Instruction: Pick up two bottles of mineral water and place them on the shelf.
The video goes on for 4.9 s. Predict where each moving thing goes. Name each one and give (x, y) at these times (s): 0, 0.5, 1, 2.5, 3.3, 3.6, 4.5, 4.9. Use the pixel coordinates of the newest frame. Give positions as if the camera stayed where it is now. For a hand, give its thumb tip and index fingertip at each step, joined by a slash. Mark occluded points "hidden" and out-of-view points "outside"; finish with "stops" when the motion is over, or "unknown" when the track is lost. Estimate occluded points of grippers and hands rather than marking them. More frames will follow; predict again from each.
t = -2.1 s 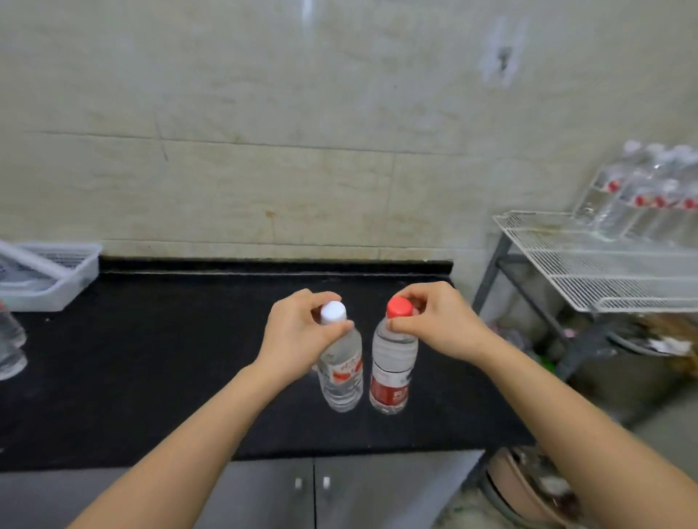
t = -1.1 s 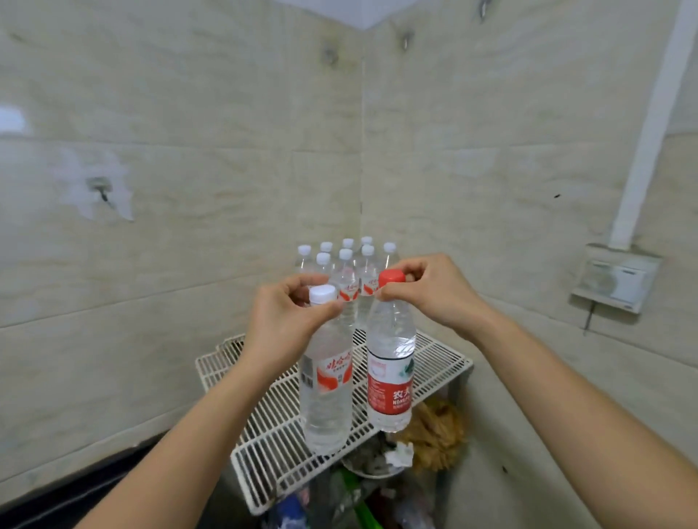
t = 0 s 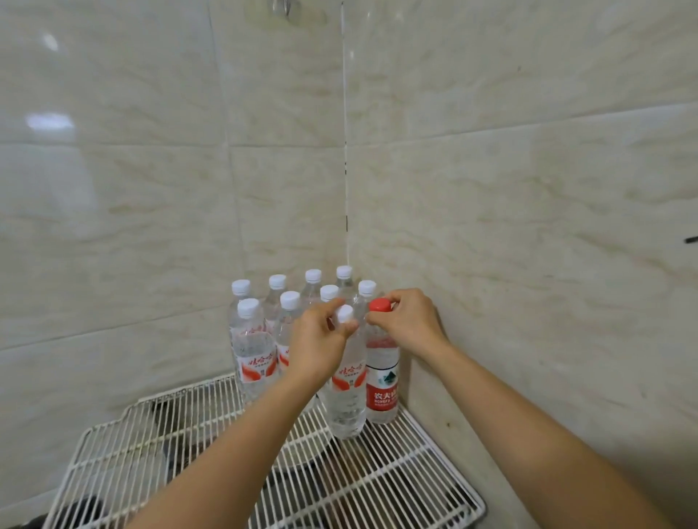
left hand: (358, 317)/(342, 291) (359, 314)/(355, 305) (360, 324)/(351, 300) unknown
right hand: (365, 316)/(375, 315) (373, 315)/(391, 320) (371, 313)/(383, 317) unknown

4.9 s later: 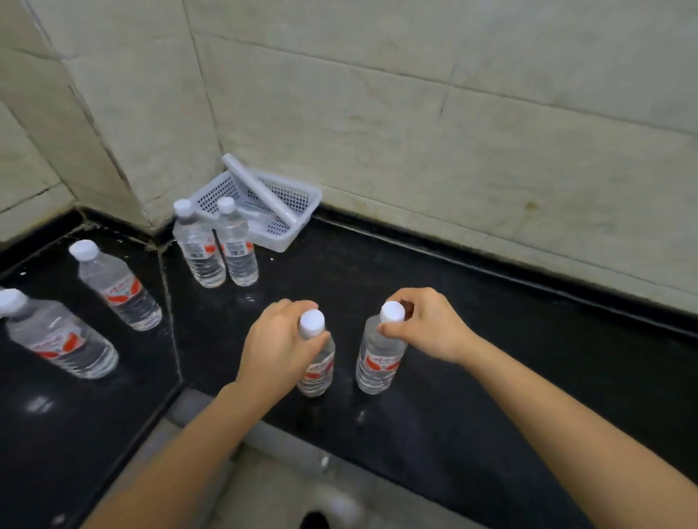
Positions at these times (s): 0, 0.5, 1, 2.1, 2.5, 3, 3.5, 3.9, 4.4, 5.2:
white-capped water bottle: (315, 358) (631, 472) outside outside outside outside outside outside stops
white-capped water bottle: (381, 351) outside outside outside outside outside outside outside stops
left hand: (324, 330)/(315, 316) outside outside outside outside outside outside outside outside (381, 433)/(343, 408)
right hand: (380, 327)/(383, 316) outside outside outside outside outside outside outside outside (416, 405)/(405, 368)

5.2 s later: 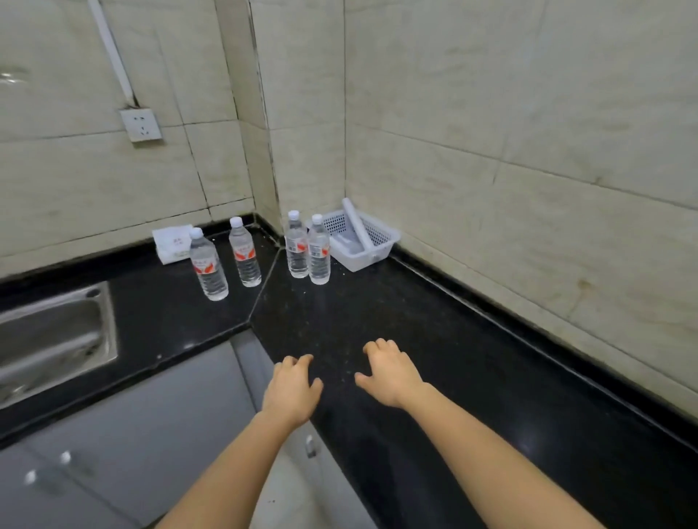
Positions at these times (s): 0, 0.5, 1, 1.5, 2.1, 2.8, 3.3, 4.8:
white-capped water bottle: (297, 245) (297, 245) (297, 245) (300, 246) (298, 260) (412, 393) outside hidden
white-capped water bottle: (318, 251) (318, 251) (318, 251) (316, 254) (321, 270) (464, 442) outside hidden
left hand: (319, 374)/(308, 350) (283, 304)/(277, 292) (287, 231)/(286, 217) (294, 217)/(296, 208) (290, 236)/(285, 237) (424, 359)/(425, 355) outside unknown
right hand: (355, 371)/(366, 349) (311, 294)/(321, 282) (308, 229)/(322, 213) (307, 226)/(316, 219) (312, 247)/(318, 243) (461, 404)/(467, 396) unknown

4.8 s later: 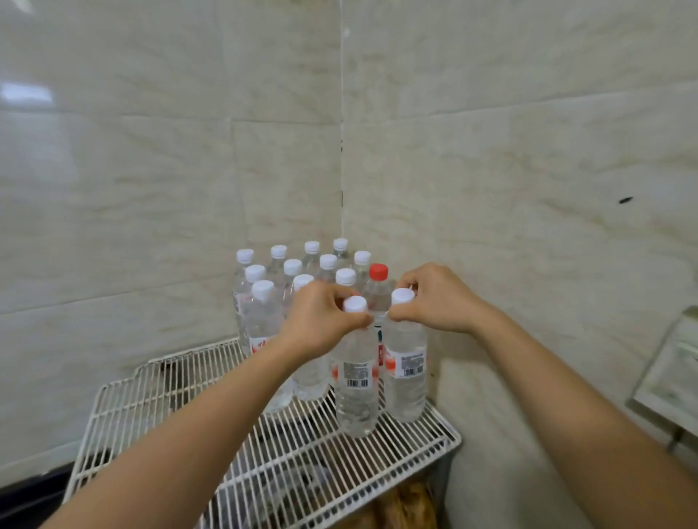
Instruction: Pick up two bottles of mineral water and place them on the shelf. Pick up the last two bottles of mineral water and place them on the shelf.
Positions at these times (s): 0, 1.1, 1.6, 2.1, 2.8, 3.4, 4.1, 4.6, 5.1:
white-capped water bottle: (405, 358) (412, 360) (417, 355) (404, 354) (403, 348) (399, 346) (374, 358) stops
left hand: (372, 317)/(352, 326) (373, 304)/(345, 318) (373, 305)/(350, 320) (382, 301)/(366, 316) (374, 299)/(364, 294) (369, 304)/(365, 287) outside unknown
right hand: (390, 314)/(404, 311) (390, 306)/(417, 303) (393, 302)/(432, 297) (395, 304)/(402, 300) (396, 297)/(400, 296) (391, 303)/(389, 295) (2, 472)/(13, 434) unknown

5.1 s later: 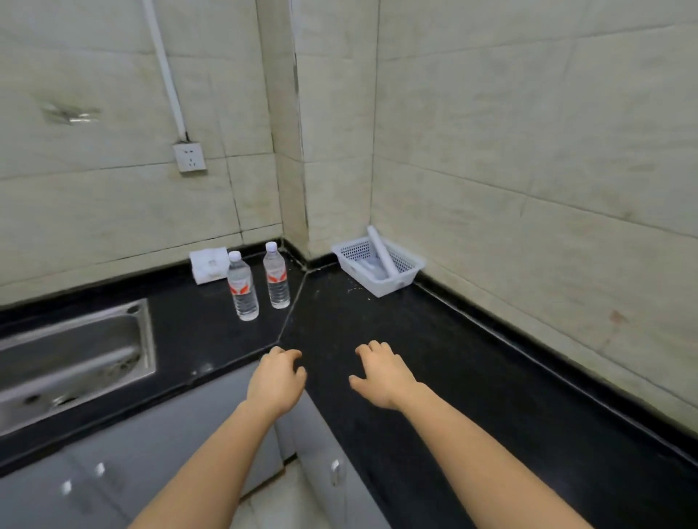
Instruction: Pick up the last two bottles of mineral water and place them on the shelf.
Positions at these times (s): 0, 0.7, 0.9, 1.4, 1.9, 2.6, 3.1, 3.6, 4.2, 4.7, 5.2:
white-capped water bottle: (242, 287) (242, 287) (242, 287) (245, 287) (258, 293) (469, 455) outside hidden hidden hidden hidden
white-capped water bottle: (276, 276) (276, 276) (276, 276) (272, 278) (292, 302) (531, 512) hidden hidden hidden hidden hidden
left hand: (299, 366)/(299, 351) (227, 288)/(225, 280) (228, 263)/(221, 250) (236, 258)/(242, 244) (251, 274)/(250, 272) (485, 428)/(491, 409) unknown
right hand: (350, 375)/(359, 350) (266, 290)/(277, 280) (264, 260)/(276, 248) (261, 252)/(271, 246) (284, 280)/(292, 277) (527, 471)/(542, 460) unknown

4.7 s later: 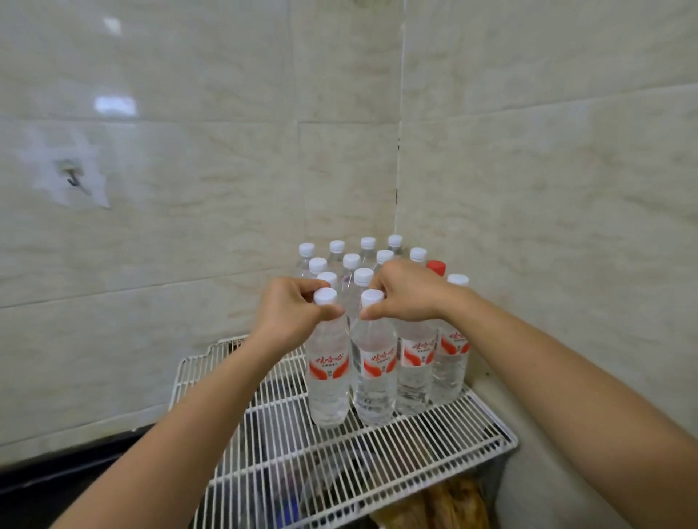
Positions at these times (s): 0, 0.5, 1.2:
left hand: (345, 308)/(335, 286) (351, 308)/(340, 302) (342, 293)/(335, 276)
right hand: (358, 314)/(394, 301) (363, 304)/(392, 297) (362, 299)/(384, 301)

